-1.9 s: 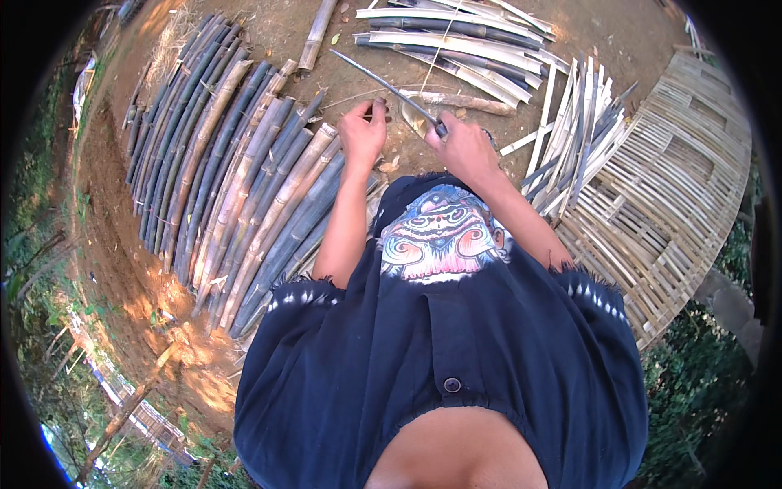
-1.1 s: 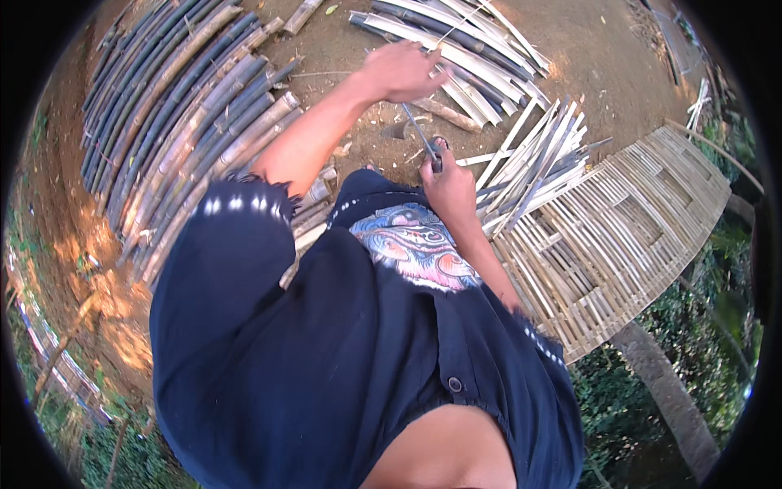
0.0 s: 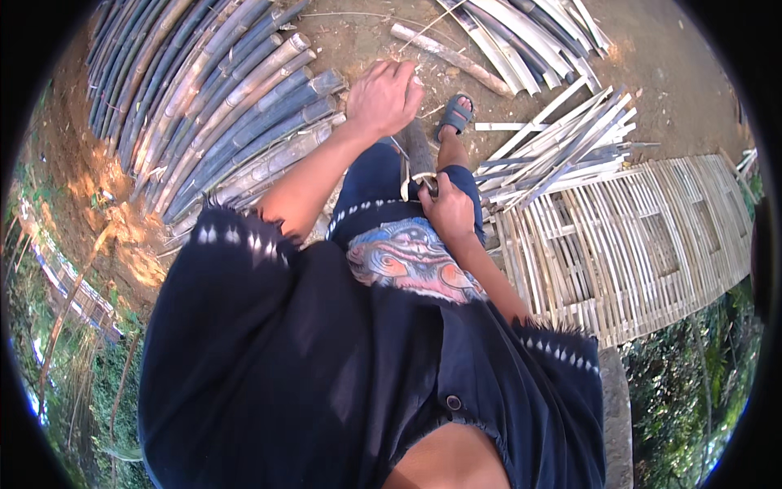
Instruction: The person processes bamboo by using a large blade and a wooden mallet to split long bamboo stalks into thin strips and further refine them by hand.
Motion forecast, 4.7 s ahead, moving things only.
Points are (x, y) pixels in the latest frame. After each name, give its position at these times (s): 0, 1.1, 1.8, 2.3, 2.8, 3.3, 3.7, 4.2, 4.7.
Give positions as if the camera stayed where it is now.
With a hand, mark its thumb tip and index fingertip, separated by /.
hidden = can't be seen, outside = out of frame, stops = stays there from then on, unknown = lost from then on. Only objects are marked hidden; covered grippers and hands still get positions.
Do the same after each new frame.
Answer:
machete with perforated blade and wooden handle: (415, 180) hidden (378, 102) (389, 81) (404, 119) (401, 106) (402, 95) (403, 86) (406, 83)
narrow split bamboo slat: (415, 141) (441, 155) (366, 125) (377, 54) (394, 85) (405, 77) (417, 76) (419, 69) (413, 66)
left hand: (414, 82)/(412, 68) (424, 83)/(419, 75) (324, 81)/(324, 76) (349, 49)/(335, 46) (386, 102)/(374, 94) (371, 130)/(364, 124) (381, 122)/(374, 109) (381, 114)/(366, 109) (381, 120)/(366, 106)
right hand: (421, 195)/(437, 189) (440, 174)/(444, 169) (395, 137)/(408, 131) (388, 104)/(399, 101) (394, 129)/(410, 126) (386, 123)/(390, 119) (387, 96)/(387, 94) (384, 95)/(385, 89) (378, 103)/(377, 95)

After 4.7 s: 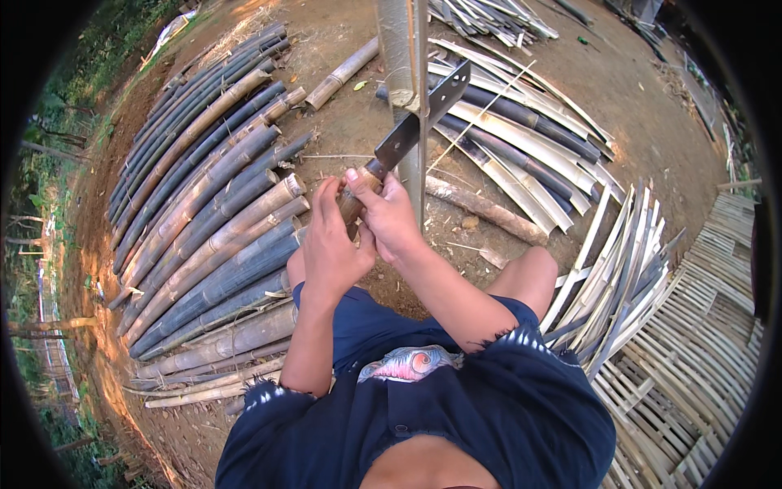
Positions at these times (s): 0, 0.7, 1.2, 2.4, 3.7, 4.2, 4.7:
machete with perforated blade and wooden handle: (401, 141) (351, 158) (342, 168) (372, 158) (395, 202) (402, 215) (403, 228)
thick wooden club: (485, 208) (485, 208) (462, 202) (473, 142) (497, 84) (448, 167) (439, 220)
narrow split bamboo slat: (408, 104) (348, 124) (339, 137) (377, 105) (400, 112) (411, 116) (411, 116)
left hand: (362, 223)/(334, 183) (322, 244)/(312, 223) (328, 245)/(315, 228) (352, 225)/(337, 211) (374, 252)/(365, 242) (384, 258)/(376, 247) (383, 264)/(376, 253)
right hand: (352, 174)/(355, 174) (488, 223)/(500, 199) (491, 223)/(501, 201) (517, 176)/(541, 132) (491, 134)/(536, 97) (470, 196)/(499, 161) (463, 253)/(482, 221)

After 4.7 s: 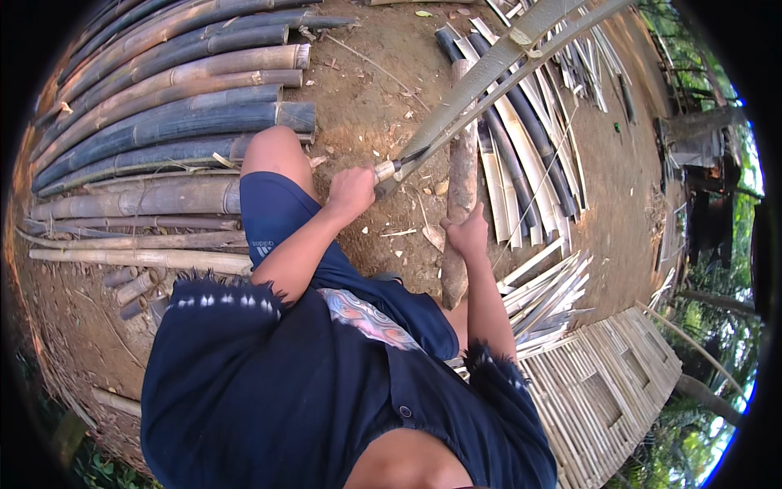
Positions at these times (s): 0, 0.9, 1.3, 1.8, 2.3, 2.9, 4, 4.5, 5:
machete with perforated blade and wooden handle: (404, 161) (409, 169) (396, 171) (392, 162) (391, 167) (377, 190) (379, 76) (349, 52) (374, 63)
thick wooden club: (463, 183) (487, 187) (469, 196) (573, 160) (519, 152) (437, 174) (469, 170) stops
narrow split bamboo slat: (491, 81) (507, 94) (496, 87) (452, 83) (475, 87) (482, 104) (436, 94) (422, 85) (457, 84)
left hand: (363, 183)/(362, 168) (370, 190)/(370, 177) (361, 194)/(360, 181) (356, 194)/(351, 181) (357, 197)/(354, 181) (343, 209)/(344, 204) (371, 119)/(370, 118) (347, 91)/(345, 91) (360, 94)/(359, 94)
right hand: (446, 219)/(477, 202) (470, 202)/(496, 193) (459, 202)/(492, 194) (505, 170)/(543, 173) (478, 186)/(510, 177) (424, 213)/(451, 197) (415, 198)/(436, 199) (394, 168)/(408, 178) (392, 167)/(406, 178)

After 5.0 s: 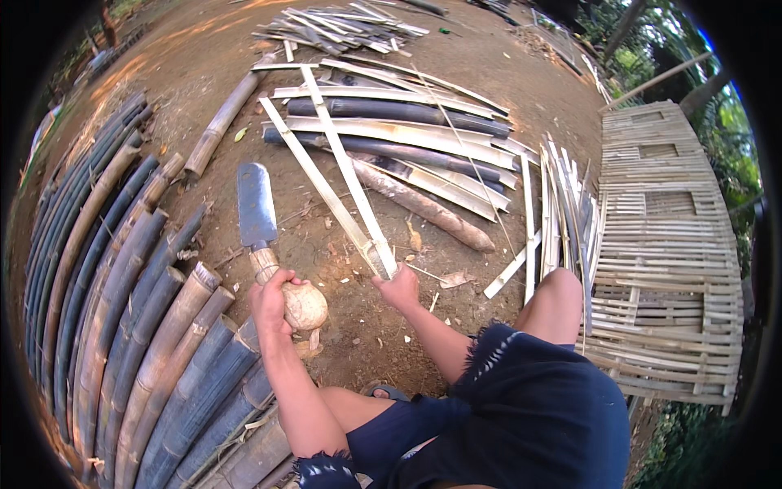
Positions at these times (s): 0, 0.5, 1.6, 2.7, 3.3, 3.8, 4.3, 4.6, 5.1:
machete with perforated blade and wooden handle: (260, 236) (278, 229) (445, 276) (494, 196) (507, 195) (524, 206) (575, 292) (562, 327) (555, 279)
narrow split bamboo slat: (340, 177) (596, 148) hidden hidden hidden hidden hidden hidden hidden
wide dark bamboo half-section: hidden hidden (425, 139) (425, 139) (425, 139) (425, 139) (425, 139) (425, 140) (455, 116)
long thin bamboo sliver: (462, 147) (462, 147) (462, 147) (478, 147) (584, 176) (590, 173) stops
left hand: (284, 273)/(283, 274) (302, 267)/(302, 269) (438, 340)/(419, 318) (328, 429)/(328, 447) (387, 413)/(385, 439) (486, 175)/(471, 176) (439, 164)/(435, 152) (432, 156)/(430, 156) (452, 125)/(455, 122)
right hand: (372, 278)/(389, 270) (591, 249)/(604, 242) (426, 295)/(423, 297) (491, 193)/(490, 196) (498, 190)/(494, 193) (522, 205)/(521, 209) (574, 296)/(570, 298) (557, 337)/(555, 340) (544, 286)/(542, 286)

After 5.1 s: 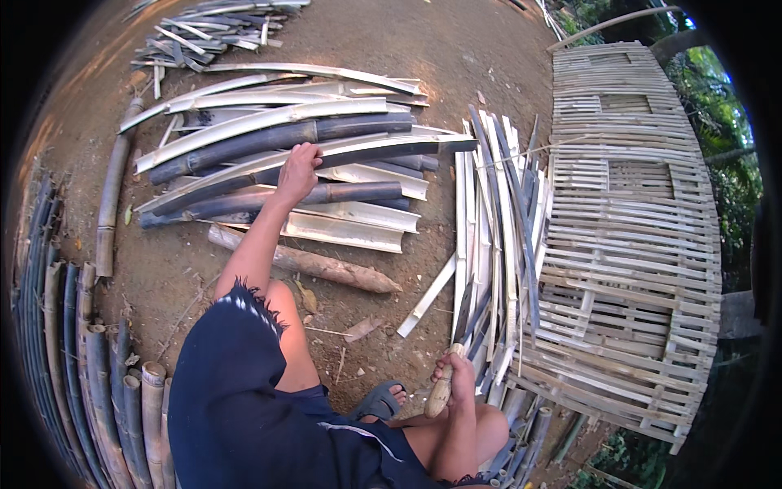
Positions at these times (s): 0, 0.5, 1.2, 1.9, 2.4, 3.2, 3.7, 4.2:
machete with perforated blade and wooden handle: (461, 345) (426, 213) (144, 479) outside hidden hidden hidden hidden
wide dark bamboo half-section: (305, 159) (164, 158) (125, 470) hidden hidden hidden hidden hidden
left hand: (314, 159)/(316, 155) (166, 263)/(166, 251) (198, 436)/(191, 430) unknown
right hand: (445, 357)/(444, 354) (381, 261)/(393, 236) outside/(151, 461) outside unknown

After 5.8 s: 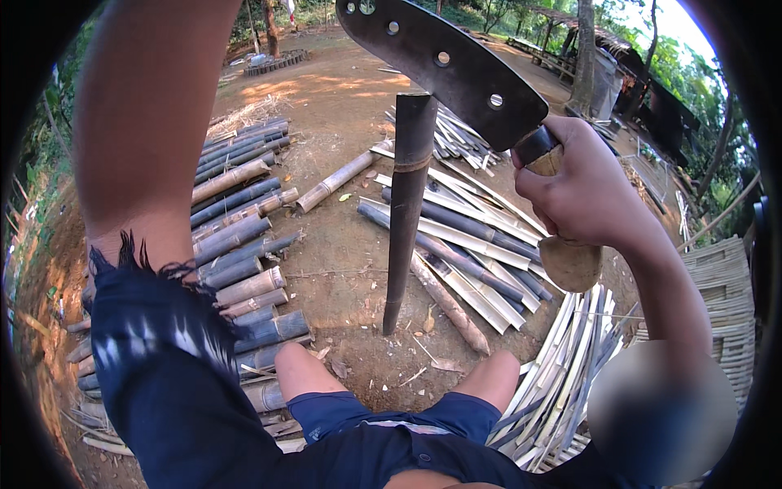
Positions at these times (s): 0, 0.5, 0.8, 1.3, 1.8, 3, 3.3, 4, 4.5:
machete with perforated blade and wooden handle: (501, 110) (473, 98) (447, 89) (436, 108) (434, 102) (416, 109) (424, 125) (282, 169) (232, 185)
wide dark bamboo half-section: (407, 202) (382, 204) (372, 203) (368, 210) (367, 195) (360, 204) (365, 202) (316, 217) (300, 224)
left hand: outside outside outside outside/(384, 6) outside/(373, 7) outside/(349, 10) outside/(347, 10) (274, 221)/(264, 179) (268, 288)/(212, 214)
right hand: (522, 178)/(527, 167) (502, 158)/(505, 141) (480, 157)/(482, 144) (470, 167)/(473, 151) (468, 156)/(470, 142) (460, 158)/(450, 134) (465, 165)/(456, 142) (265, 201)/(286, 230) (248, 257)/(254, 226)

